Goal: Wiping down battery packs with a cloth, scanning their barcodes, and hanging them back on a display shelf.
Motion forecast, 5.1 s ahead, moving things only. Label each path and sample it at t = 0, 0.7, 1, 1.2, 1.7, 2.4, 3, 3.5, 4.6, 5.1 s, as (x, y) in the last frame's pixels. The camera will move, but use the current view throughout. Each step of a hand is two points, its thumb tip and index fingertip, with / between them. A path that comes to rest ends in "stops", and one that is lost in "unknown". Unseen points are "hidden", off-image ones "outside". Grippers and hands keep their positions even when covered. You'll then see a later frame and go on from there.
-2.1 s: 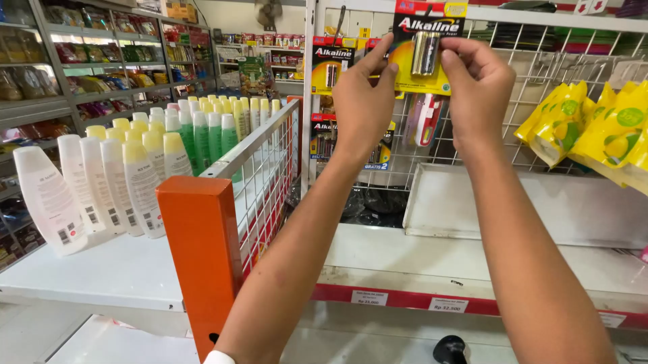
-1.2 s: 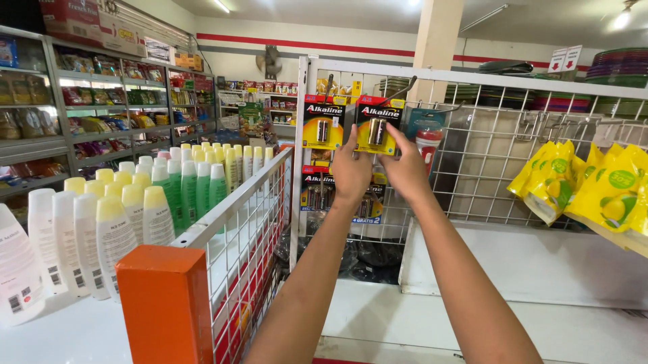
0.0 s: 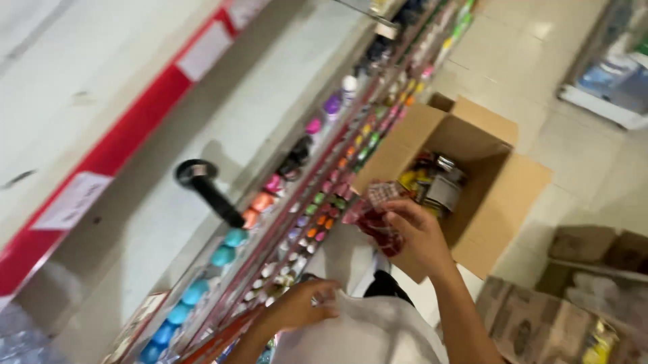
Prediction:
Alkaline battery multipack with blue promo strip: hidden (408, 167) (411, 169) (412, 169) (409, 163) (408, 195) (297, 317) outside outside outside
red and white plaid cloth: (377, 214) (351, 206) (351, 206) (351, 206) (351, 206) (351, 206) (371, 196) (305, 332) (299, 337) (305, 330)
left hand: (334, 311)/(337, 288) (431, 193)/(432, 194) (407, 175)/(409, 175) (405, 183)/(402, 175) (405, 166)/(406, 162) (393, 176)/(415, 167) (236, 315)/(299, 248) outside/(241, 310) outside outside
right hand: (390, 213)/(384, 206) (428, 147)/(427, 144) (413, 176)/(418, 177) (417, 171)/(421, 173) (416, 172)/(419, 174) (422, 194)/(424, 199) (369, 229)/(360, 209) outside outside outside

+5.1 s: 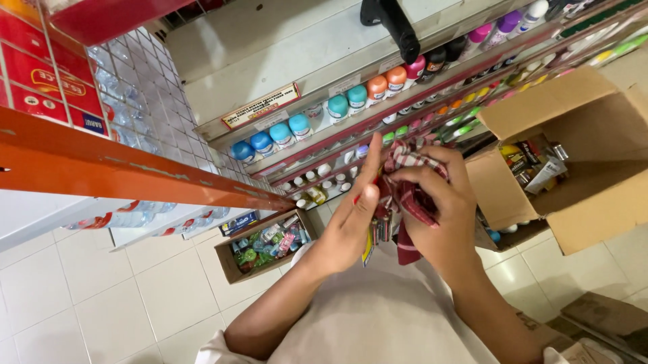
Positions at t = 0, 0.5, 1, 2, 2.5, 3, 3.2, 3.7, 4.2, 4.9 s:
Alkaline battery multipack with blue promo strip: (377, 217) (380, 198) (379, 195) (378, 202) (381, 224) (371, 222) (383, 216) (370, 192) (349, 166) (378, 183)
red and white plaid cloth: (411, 192) (425, 189) (420, 191) (470, 182) (414, 179) (398, 182) (418, 161) (442, 172) (424, 202) (414, 192)
left hand: (378, 189)/(377, 136) (362, 202)/(376, 145) (366, 195)/(382, 144) (332, 174)/(359, 134) (352, 191)/(388, 149) (335, 182)/(381, 142) (348, 183)/(381, 147) (329, 165)/(371, 145) (284, 148)/(325, 120) (374, 207)/(384, 144)
right hand: (402, 193)/(398, 172) (401, 194)/(412, 181) (382, 208)/(409, 184) (427, 187)/(467, 185) (379, 190)/(410, 176) (365, 200)/(391, 187) (386, 176)/(414, 167) (438, 169)/(451, 163) (417, 198)/(428, 187) (397, 190)/(403, 182)

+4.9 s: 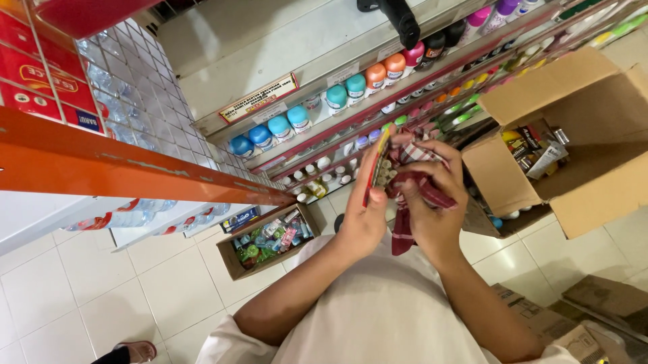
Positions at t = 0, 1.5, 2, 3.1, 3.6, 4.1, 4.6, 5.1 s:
Alkaline battery multipack with blue promo strip: (380, 172) (409, 172) (504, 181) (528, 171) (560, 130) (545, 154) (532, 165) (561, 117)
red and white plaid cloth: (415, 182) (483, 162) (565, 162) (614, 128) (562, 160) (601, 144) (607, 129) (574, 156)
left hand: (376, 195)/(385, 132) (420, 166)/(421, 134) (537, 198)/(527, 168) (519, 151)/(539, 138) (514, 141)/(535, 147) (524, 135)/(557, 126) (520, 143)/(550, 134) (517, 134)/(549, 131)
right hand: (399, 179)/(405, 171) (462, 175)/(479, 159) (531, 164)/(566, 148) (593, 122)/(637, 102) (536, 157)/(558, 143) (563, 159)/(587, 137) (577, 139)/(602, 112) (538, 170)/(562, 152)

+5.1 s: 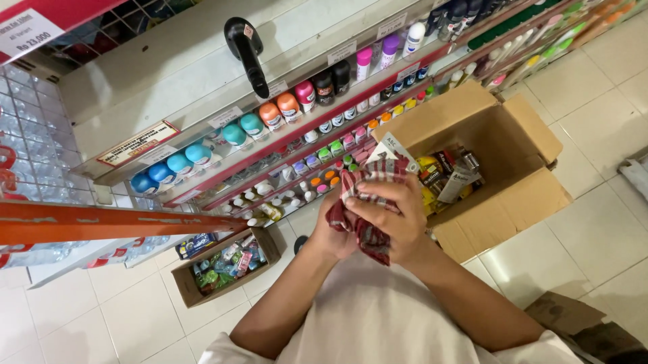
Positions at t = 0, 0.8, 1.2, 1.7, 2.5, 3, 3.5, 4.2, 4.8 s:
Alkaline battery multipack with blue promo strip: (387, 162) (381, 200) (375, 202) (370, 196) (365, 173) (368, 185) (349, 161) (362, 178) (349, 166)
red and white plaid cloth: (370, 204) (412, 167) (403, 177) (388, 194) (395, 214) (403, 183) (399, 191) (412, 177) (391, 188)
left hand: (351, 179)/(380, 174) (363, 183)/(385, 171) (367, 183)/(387, 167) (341, 173)/(383, 171) (346, 171)/(341, 158) (352, 185)/(378, 159) (337, 169)/(364, 162) (359, 199)/(370, 189) (347, 183)/(359, 171)
right hand: (348, 217)/(349, 204) (397, 162)/(405, 149) (385, 179)/(397, 163) (360, 212)/(374, 184) (382, 201)/(386, 186) (381, 181)/(393, 170) (372, 201)/(387, 172) (391, 168)/(416, 134) (364, 192)/(387, 145)

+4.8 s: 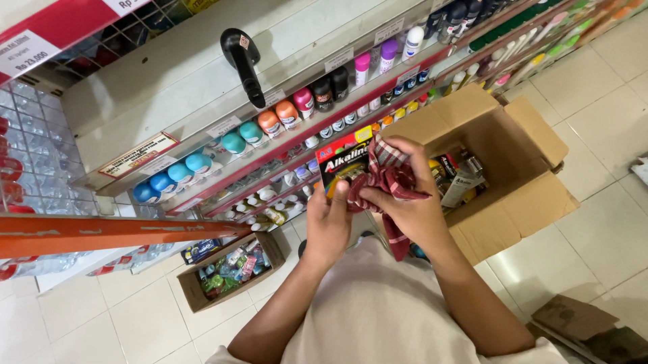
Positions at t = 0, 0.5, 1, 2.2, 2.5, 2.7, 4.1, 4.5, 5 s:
Alkaline battery multipack with blue promo strip: (346, 167) (355, 165) (360, 174) (372, 169) (350, 164) (326, 163) (342, 170) (341, 174) (343, 195)
red and white plaid cloth: (388, 189) (388, 189) (411, 189) (414, 187) (371, 191) (346, 198) (392, 193) (367, 191) (404, 154)
left hand: (345, 184)/(356, 172) (341, 185)/(355, 165) (338, 170)/(343, 145) (358, 176)/(363, 154) (321, 178)/(353, 152) (299, 175)/(334, 165) (324, 175)/(320, 153) (332, 182)/(343, 174) (327, 181)/(355, 167)
right hand: (361, 193)/(383, 146) (366, 192)/(389, 147) (389, 186)/(403, 152) (402, 160)/(391, 139) (354, 191)/(385, 158) (332, 212)/(342, 180) (370, 196)/(385, 151) (352, 203)/(378, 157) (392, 151)/(414, 123)

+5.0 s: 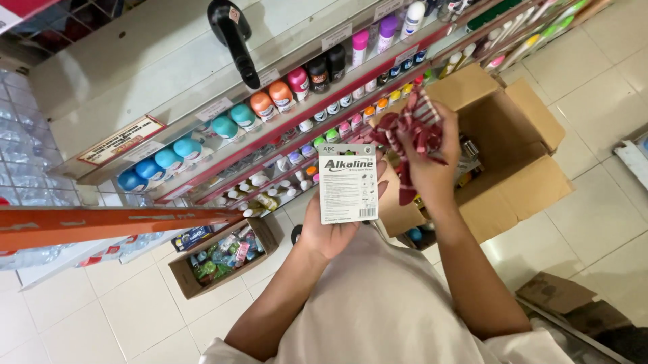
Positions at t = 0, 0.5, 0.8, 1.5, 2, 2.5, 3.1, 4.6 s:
Alkaline battery multipack with blue promo strip: (348, 183) (330, 171) (308, 168) (167, 181) (141, 181) (131, 169) (146, 175) (8, 108)
red and white plaid cloth: (413, 140) (397, 140) stops
black handheld barcode scanner: (233, 37) (233, 37) (233, 37) (229, 25) (238, 186) (217, 239) (239, 46) (104, 90)
left hand: (332, 168)/(360, 153) (308, 174)/(326, 152) (304, 181)/(302, 151) (163, 201)/(164, 167) (145, 206)/(136, 170) (141, 197)/(126, 164) (124, 194)/(147, 172) (13, 188)/outside
right hand: (398, 136)/(422, 106) (386, 170)/(411, 122) (375, 181)/(398, 125) (247, 58)/(262, 51) (238, 205)/(240, 178) (221, 267)/(230, 263) (245, 84)/(248, 53) (107, 131)/(97, 119)

